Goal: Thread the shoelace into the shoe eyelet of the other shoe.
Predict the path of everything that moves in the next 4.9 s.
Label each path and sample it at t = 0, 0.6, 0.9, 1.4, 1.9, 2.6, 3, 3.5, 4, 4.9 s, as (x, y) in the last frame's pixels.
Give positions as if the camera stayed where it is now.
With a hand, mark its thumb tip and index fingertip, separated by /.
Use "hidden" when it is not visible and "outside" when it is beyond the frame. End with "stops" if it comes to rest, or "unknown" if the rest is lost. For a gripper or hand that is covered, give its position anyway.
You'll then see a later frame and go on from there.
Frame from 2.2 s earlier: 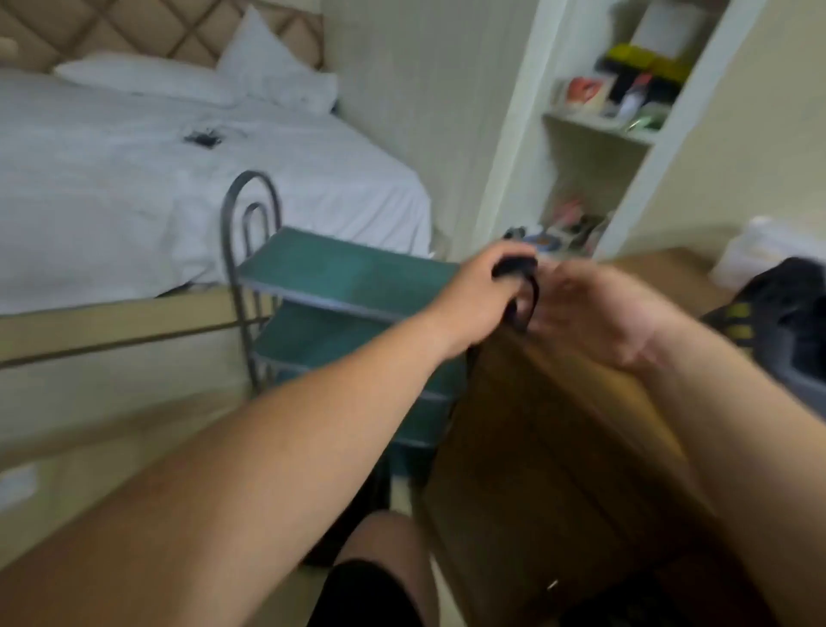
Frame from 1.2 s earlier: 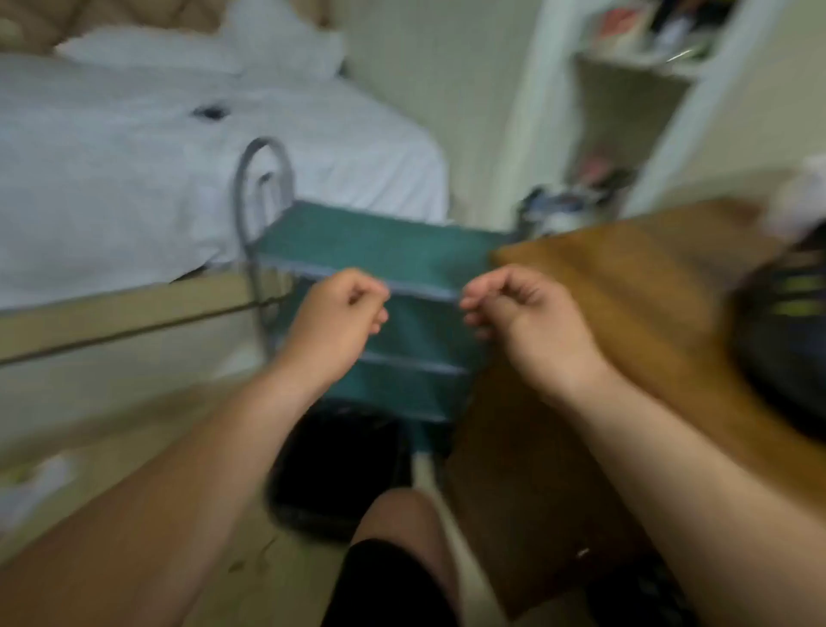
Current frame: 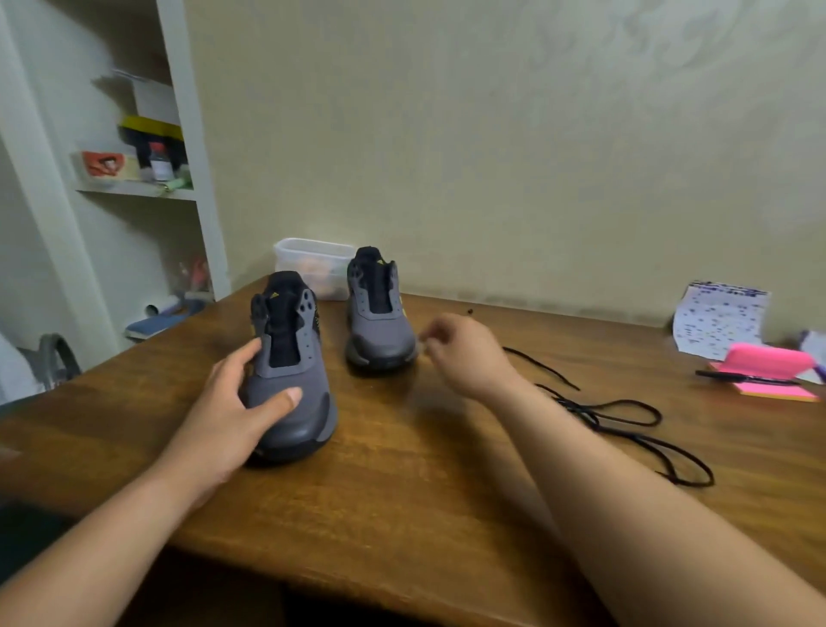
gray sneaker with yellow stripes: (288, 371) (288, 313) (282, 331) (282, 331) (282, 331) (282, 331) (282, 331) (282, 331) (266, 382) (244, 401)
long black shoelace: (607, 420) (492, 371) (502, 370) (463, 270) (448, 318) (429, 357) (370, 357) (422, 324) (444, 318) (413, 436)
left hand: (304, 385)/(269, 331) (339, 348)/(335, 331) (442, 329)/(425, 279) (338, 281)/(347, 290) (420, 276)/(435, 292) (418, 271)/(437, 286) (327, 236)/(323, 251) (404, 343)/(399, 355) (376, 321)/(335, 308) (371, 306)/(384, 343)
right hand: (428, 340)/(418, 339) (476, 339)/(475, 339) (444, 296)/(441, 316) (513, 275)/(510, 294) (449, 275)/(445, 297) (420, 272)/(379, 268) (381, 404)/(382, 405) (448, 259)/(441, 268) (455, 304)/(442, 324) (415, 314)/(400, 375)

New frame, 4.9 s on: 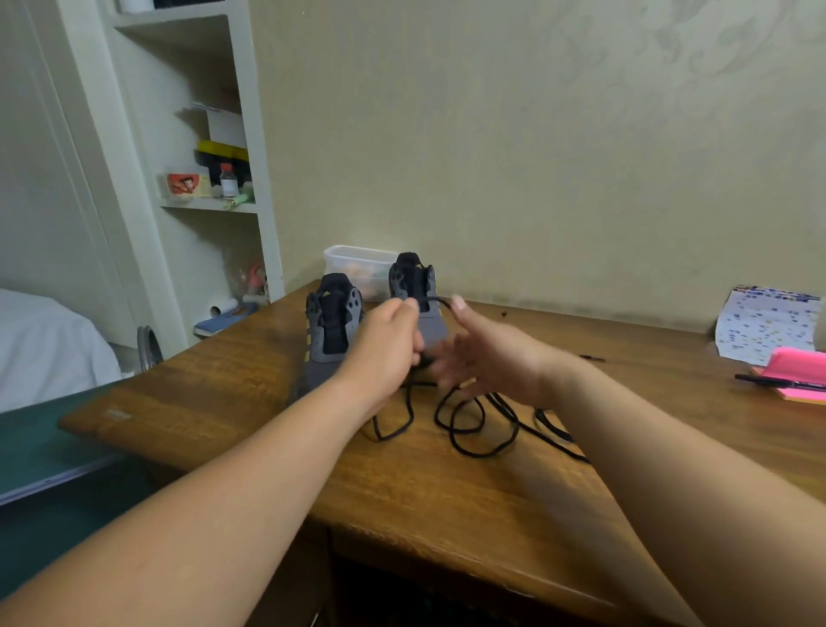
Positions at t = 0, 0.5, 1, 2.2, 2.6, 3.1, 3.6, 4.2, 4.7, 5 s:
gray sneaker with yellow stripes: (330, 343) (330, 343) (323, 358) (331, 364) stops
long black shoelace: (445, 407) (422, 394) (405, 408) (408, 414) (402, 420) (404, 425) (402, 423) (405, 427) stops
left hand: (411, 301)/(421, 333) (371, 301)/(362, 335) (330, 349)/(335, 332) (280, 345)/(295, 344) (296, 346)/(300, 356) (294, 347)/(295, 358) (304, 332)/(297, 340) (305, 335)/(299, 340) (304, 350)/(299, 358) (298, 347)/(297, 354)
right hand: (450, 308)/(435, 364) (388, 322)/(370, 330) (373, 326)/(363, 324) (338, 328)/(331, 330) (330, 345)/(322, 346) (329, 347)/(320, 345) stops

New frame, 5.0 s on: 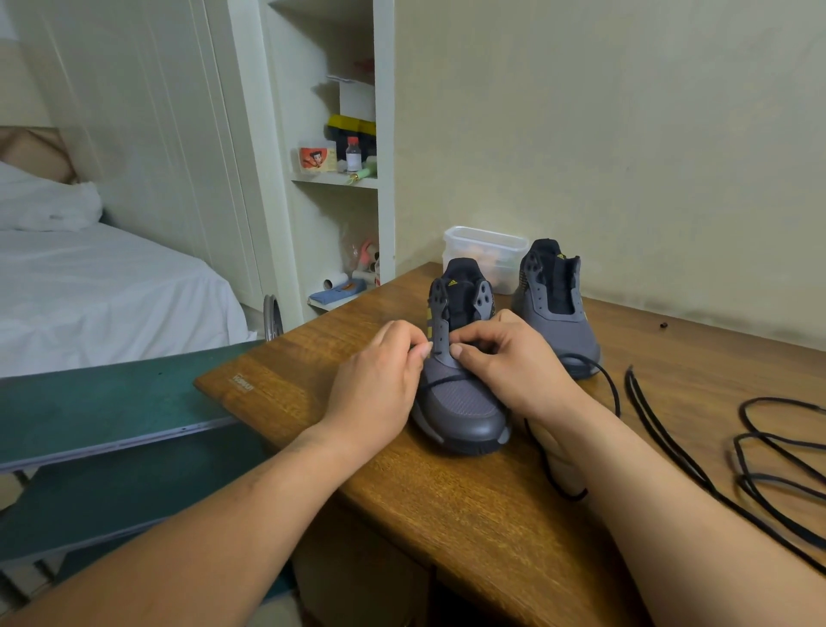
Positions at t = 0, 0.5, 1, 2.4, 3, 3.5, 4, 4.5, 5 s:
gray sneaker with yellow stripes: (457, 370) (457, 371) (461, 374) (462, 370) (462, 365) (472, 368) stops
long black shoelace: (549, 468) (547, 455) (555, 450) (550, 447) (533, 428) (549, 443) (545, 456) (485, 355) (465, 349)
left hand: (423, 342)/(420, 349) (435, 344)/(431, 352) (445, 361)/(454, 311) (431, 349)/(457, 310) (432, 357)/(459, 312) (463, 343)/(464, 352) (529, 344)/(519, 342) (442, 341)/(443, 311) (406, 331)/(403, 334)
right hand: (452, 345)/(443, 336) (451, 348)/(438, 353) (448, 351)/(450, 365) (458, 334)/(461, 341) (491, 320)/(510, 335) (494, 403)/(514, 406) (512, 350)/(521, 368) (511, 349)/(524, 377) (526, 346)/(533, 372)

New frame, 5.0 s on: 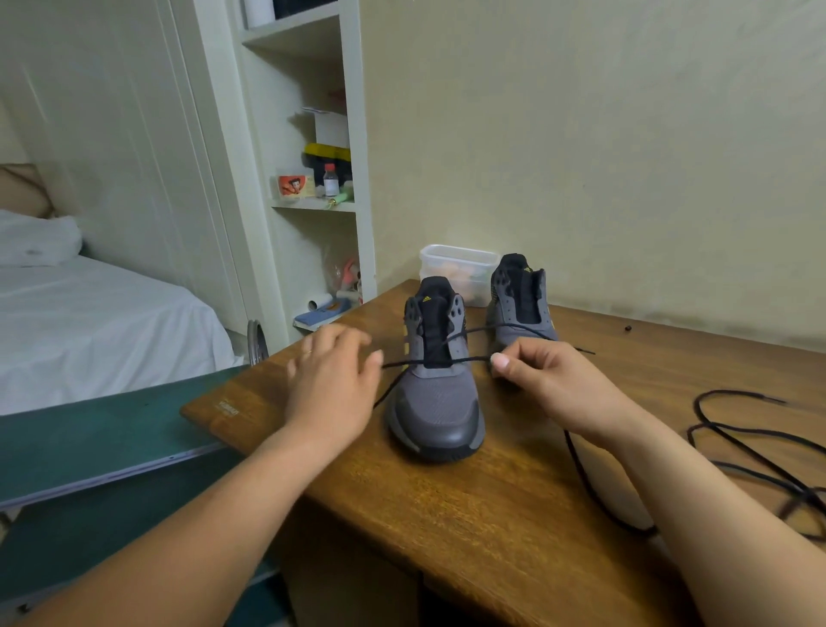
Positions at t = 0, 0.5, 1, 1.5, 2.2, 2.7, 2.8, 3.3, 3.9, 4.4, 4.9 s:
long black shoelace: (436, 362) (449, 357) (324, 404) (458, 356) (507, 495) (465, 494) (462, 482) (467, 480) (456, 491) (456, 513) (411, 362)
left hand: (381, 349)/(380, 351) (382, 346)/(366, 378) (488, 360)/(481, 367) (378, 360)/(368, 385) (437, 348)/(439, 344) (474, 371)/(453, 366) (472, 371)/(455, 361) (461, 371)/(455, 364) (445, 357)/(461, 356) (452, 344)/(455, 357) (375, 293)/(387, 295)
right hand: (490, 356)/(500, 380) (525, 345)/(510, 349) (488, 377)/(487, 369) (548, 362)/(529, 337) (490, 364)/(477, 372) (478, 349)/(476, 358) (477, 338)/(475, 347) (479, 354)/(484, 362) (470, 356)/(477, 366) (445, 371)/(474, 368) (438, 386)/(470, 370)

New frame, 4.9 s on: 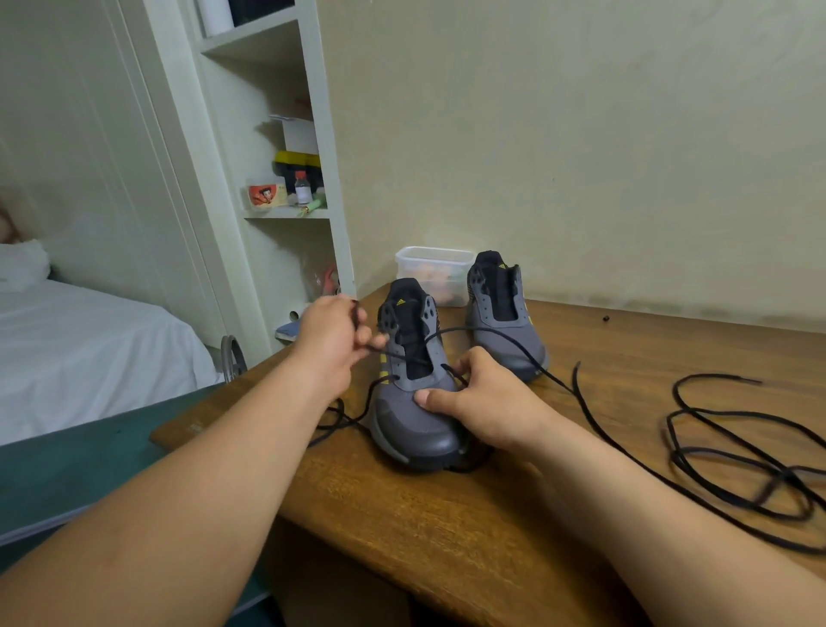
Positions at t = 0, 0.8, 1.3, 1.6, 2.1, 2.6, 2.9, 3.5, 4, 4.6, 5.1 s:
long black shoelace: (387, 368) (387, 450) (363, 410) (368, 430) (398, 423) (379, 423) (377, 400) (403, 309) (426, 266) (409, 270) (391, 366)
left hand: (345, 301)/(358, 301) (418, 374)/(411, 370) (343, 267)/(338, 272) (431, 274)/(425, 278) (430, 323)/(435, 322) (411, 224)/(422, 238) (390, 159)/(405, 178) (377, 212)/(395, 202) (446, 371)/(425, 330) (425, 262)/(421, 278) (403, 246)/(415, 273)
right hand: (414, 392)/(447, 373) (440, 375)/(415, 369) (422, 398)/(428, 381) (449, 325)/(446, 315) (519, 306)/(489, 335) (452, 252)/(440, 273) (411, 182)/(401, 213) (393, 205)/(393, 239) (420, 156)/(417, 184) (388, 164)/(389, 190) (405, 325)/(416, 344)

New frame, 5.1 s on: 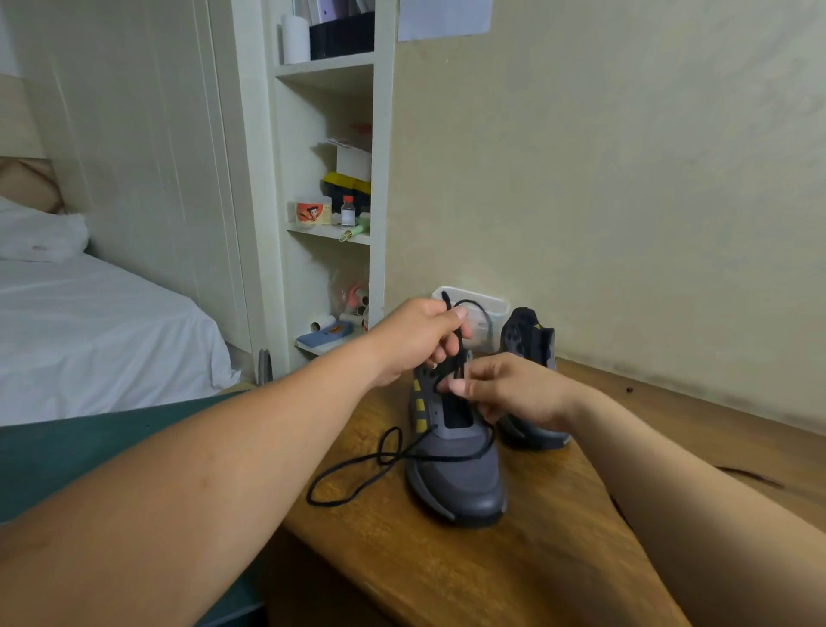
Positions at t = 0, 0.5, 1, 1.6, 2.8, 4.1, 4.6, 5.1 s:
long black shoelace: (432, 420) (468, 413) (436, 434) (517, 496) (488, 473) (466, 575) (442, 381) (396, 390)
left hand: (459, 309)/(467, 335) (478, 451)/(464, 431) (590, 511)/(586, 496) (425, 401)/(427, 425) (463, 378)/(463, 388) (458, 374)/(466, 372) (478, 457)/(455, 384) (413, 451)/(410, 450)
right hand: (451, 383)/(456, 400) (451, 384)/(461, 406) (451, 387)/(455, 403) (447, 384)/(451, 403) (444, 293)/(441, 313) (441, 401)/(444, 416) (454, 354)/(459, 372) (452, 373)/(452, 387)

